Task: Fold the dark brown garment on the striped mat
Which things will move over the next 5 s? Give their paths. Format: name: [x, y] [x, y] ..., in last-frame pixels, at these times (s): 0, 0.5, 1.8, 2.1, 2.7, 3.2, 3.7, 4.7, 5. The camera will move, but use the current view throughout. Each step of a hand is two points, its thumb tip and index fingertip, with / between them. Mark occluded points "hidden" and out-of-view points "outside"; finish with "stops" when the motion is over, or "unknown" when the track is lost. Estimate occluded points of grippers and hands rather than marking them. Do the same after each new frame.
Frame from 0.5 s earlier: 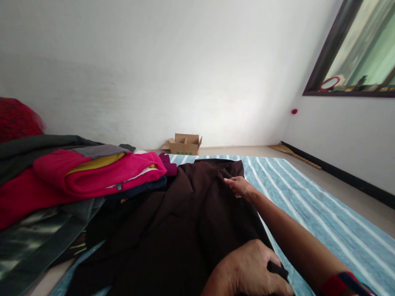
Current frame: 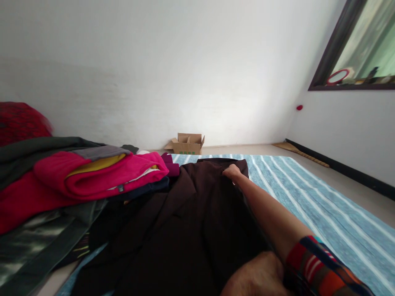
dark brown garment: [194, 226] [196, 228] [200, 225] [201, 227] [201, 228] stops
right hand: [221, 172]/[225, 174] [225, 167]/[226, 170] [230, 166]/[230, 162] [232, 167]/[226, 163] [237, 170]/[232, 168] [237, 169]/[234, 167] [238, 168]/[234, 168] [231, 172]/[231, 173] [223, 179]/[223, 182]

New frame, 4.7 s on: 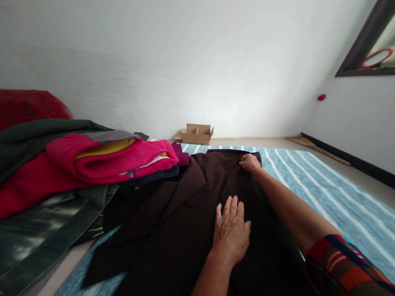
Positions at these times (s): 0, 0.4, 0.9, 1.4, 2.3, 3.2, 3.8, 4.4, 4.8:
dark brown garment: [209, 219] [210, 222] [225, 253] outside hidden outside outside stops
left hand: [250, 222]/[244, 203] [253, 224]/[246, 204] [254, 222]/[247, 202] [265, 237]/[259, 217] unknown
right hand: [242, 163]/[241, 164] [234, 171]/[233, 173] [244, 197]/[240, 195] [290, 284]/[276, 262] outside outside/[269, 287] outside/[268, 289] outside/[268, 291] unknown

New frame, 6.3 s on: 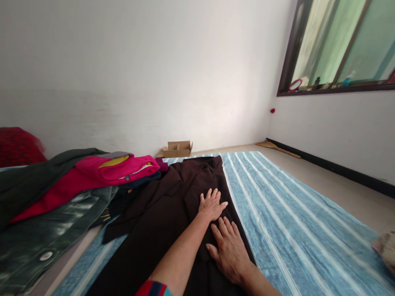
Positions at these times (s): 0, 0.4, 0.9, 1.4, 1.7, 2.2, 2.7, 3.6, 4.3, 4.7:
dark brown garment: [187, 215] [187, 215] [187, 215] [187, 215] [187, 215] [187, 215] [187, 215] [187, 215] [187, 215] [175, 225]

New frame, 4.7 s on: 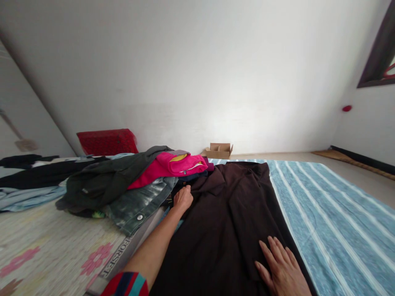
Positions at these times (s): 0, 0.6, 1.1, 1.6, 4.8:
dark brown garment: [228, 222] [226, 220] [227, 213] [225, 211] [253, 207]
left hand: [187, 194]/[191, 190] [200, 169]/[198, 172] [225, 184]/[221, 192] [178, 241]/[175, 241] [234, 190]/[233, 184]
right hand: [255, 266]/[259, 245] [256, 266]/[260, 246] [211, 200]/[218, 187] [228, 160]/[227, 161] unknown

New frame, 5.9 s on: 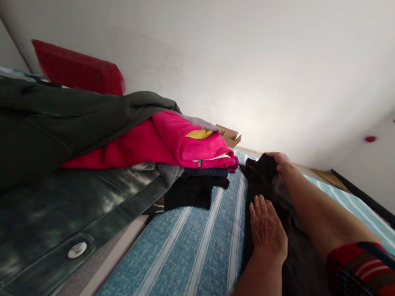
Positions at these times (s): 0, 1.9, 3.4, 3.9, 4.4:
dark brown garment: [281, 230] [282, 234] [284, 234] [292, 232] [294, 243]
left hand: [272, 216]/[268, 201] [275, 217]/[270, 202] [274, 215]/[269, 202] [273, 212]/[267, 200] [271, 207]/[265, 196]

